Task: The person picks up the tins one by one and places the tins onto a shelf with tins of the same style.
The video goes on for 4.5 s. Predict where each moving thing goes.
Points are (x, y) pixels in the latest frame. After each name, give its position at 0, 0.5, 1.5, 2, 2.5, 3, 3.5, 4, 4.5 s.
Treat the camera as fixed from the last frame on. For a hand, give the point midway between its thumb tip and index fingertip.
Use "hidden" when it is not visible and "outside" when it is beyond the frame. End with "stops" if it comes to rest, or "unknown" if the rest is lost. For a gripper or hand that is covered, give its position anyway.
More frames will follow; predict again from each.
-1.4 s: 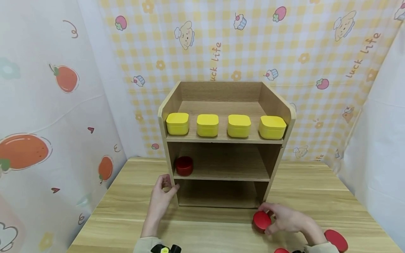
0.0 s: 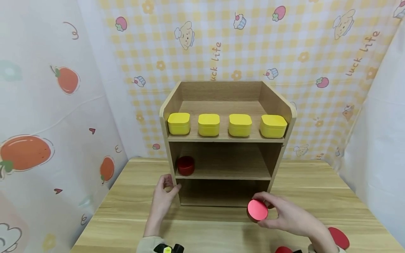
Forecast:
round red tin: (258, 210) (246, 200) (219, 173) (211, 167) stops
right hand: (253, 213) (242, 204) (214, 175) (206, 167) (204, 164) (205, 164) (205, 161) (221, 173) (237, 196)

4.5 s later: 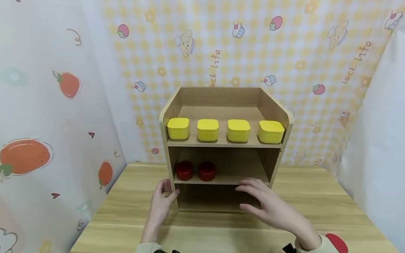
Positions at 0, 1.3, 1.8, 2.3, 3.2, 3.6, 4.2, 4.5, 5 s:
round red tin: outside outside outside outside outside (276, 251) (264, 224) (256, 207) (238, 181)
right hand: (236, 200) outside outside outside outside outside (260, 227) (251, 209) (233, 184)

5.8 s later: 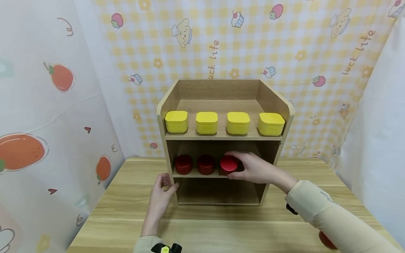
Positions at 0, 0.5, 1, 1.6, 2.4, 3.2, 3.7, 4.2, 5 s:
right hand: (223, 167) (226, 165) (226, 164) (226, 161) (229, 164) (248, 180) (269, 194) (298, 210) (329, 236)

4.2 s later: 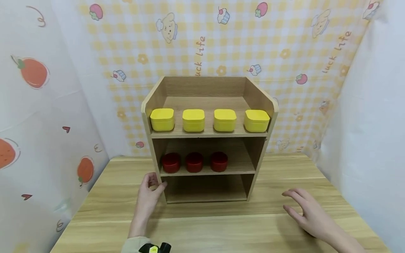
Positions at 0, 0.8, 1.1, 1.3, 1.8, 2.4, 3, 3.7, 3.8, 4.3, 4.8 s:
round red tin: (310, 231) (310, 231) (313, 225) (312, 225) (306, 222) (292, 212) (265, 197) (244, 179) (242, 178) (239, 171) (239, 165)
right hand: (282, 203) (311, 226) (314, 227) (312, 227) (303, 225) (289, 214) (264, 199) (243, 182) (242, 180) (240, 172) (240, 167)

